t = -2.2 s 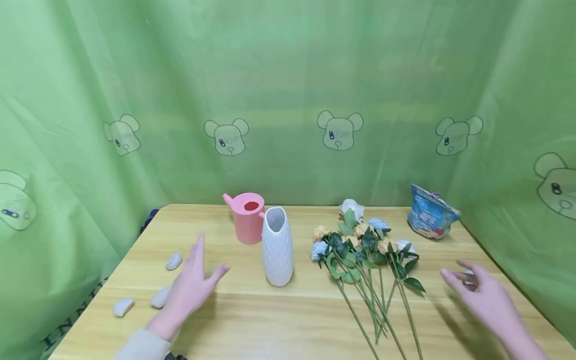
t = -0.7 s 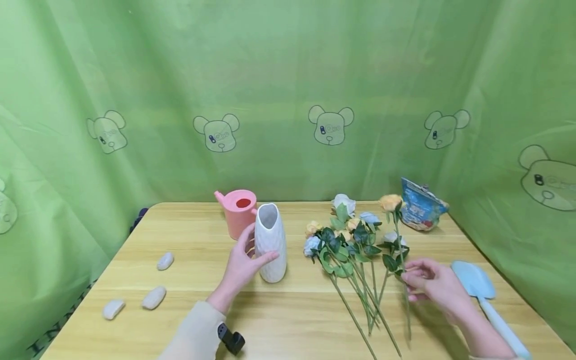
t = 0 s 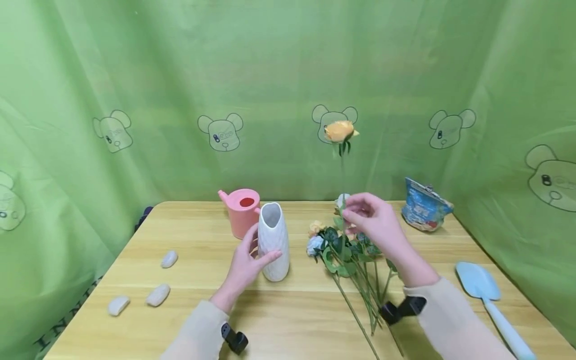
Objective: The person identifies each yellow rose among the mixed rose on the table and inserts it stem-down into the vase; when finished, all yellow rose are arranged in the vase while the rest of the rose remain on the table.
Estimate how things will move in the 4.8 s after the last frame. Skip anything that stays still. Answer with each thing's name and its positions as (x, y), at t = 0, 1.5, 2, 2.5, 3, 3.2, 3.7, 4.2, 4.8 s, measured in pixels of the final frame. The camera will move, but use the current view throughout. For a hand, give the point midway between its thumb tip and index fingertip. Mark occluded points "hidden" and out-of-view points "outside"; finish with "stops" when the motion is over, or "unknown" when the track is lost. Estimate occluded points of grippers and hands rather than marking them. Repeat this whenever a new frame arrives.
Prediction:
yellow rose: (340, 134) (271, 208) stops
yellow rose: (357, 224) (357, 224) (357, 224) (357, 224) (357, 224) (357, 224) (357, 224) (368, 218) (385, 169)
right hand: (356, 208) (306, 205) (350, 222) (378, 245) (386, 270) (384, 275) (379, 272) (387, 267) (392, 232)

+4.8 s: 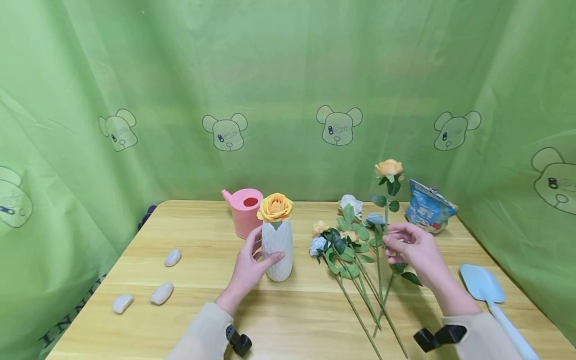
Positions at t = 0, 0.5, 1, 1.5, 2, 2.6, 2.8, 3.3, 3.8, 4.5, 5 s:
yellow rose: (389, 170) (359, 129) (322, 85) (286, 93) (253, 166) (256, 194) stops
right hand: (395, 233) (364, 202) (323, 167) (299, 173) (300, 201) (345, 228) (359, 235) (384, 254) (388, 273) (382, 279) (390, 272)

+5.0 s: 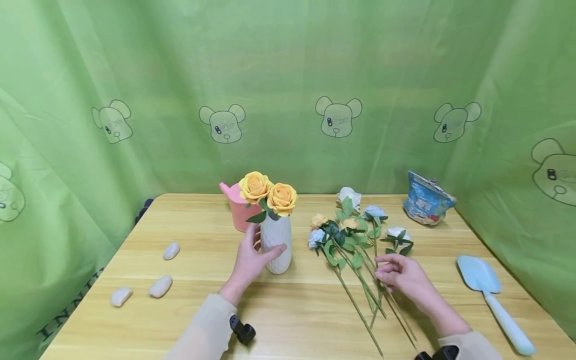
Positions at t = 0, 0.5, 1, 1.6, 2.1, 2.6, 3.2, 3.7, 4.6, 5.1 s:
yellow rose: (349, 224) (358, 197) (343, 157) (333, 55) (318, 57) (276, 107) (283, 174) stops
right hand: (388, 264) (391, 246) (371, 212) (331, 141) (307, 138) (297, 172) (331, 212) (359, 233) (360, 248) (361, 248)

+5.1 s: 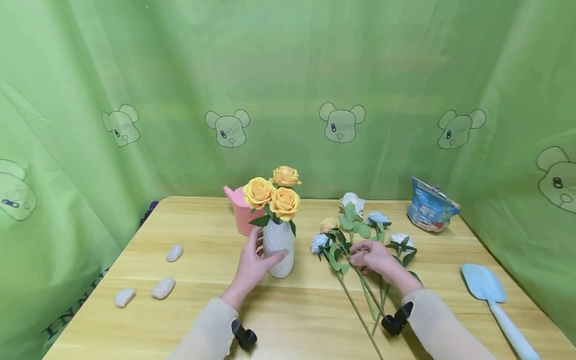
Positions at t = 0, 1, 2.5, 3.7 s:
yellow rose: (329, 225) (390, 121) (354, 152) (350, 160)
right hand: (363, 253) (379, 177) (326, 188) (353, 186)

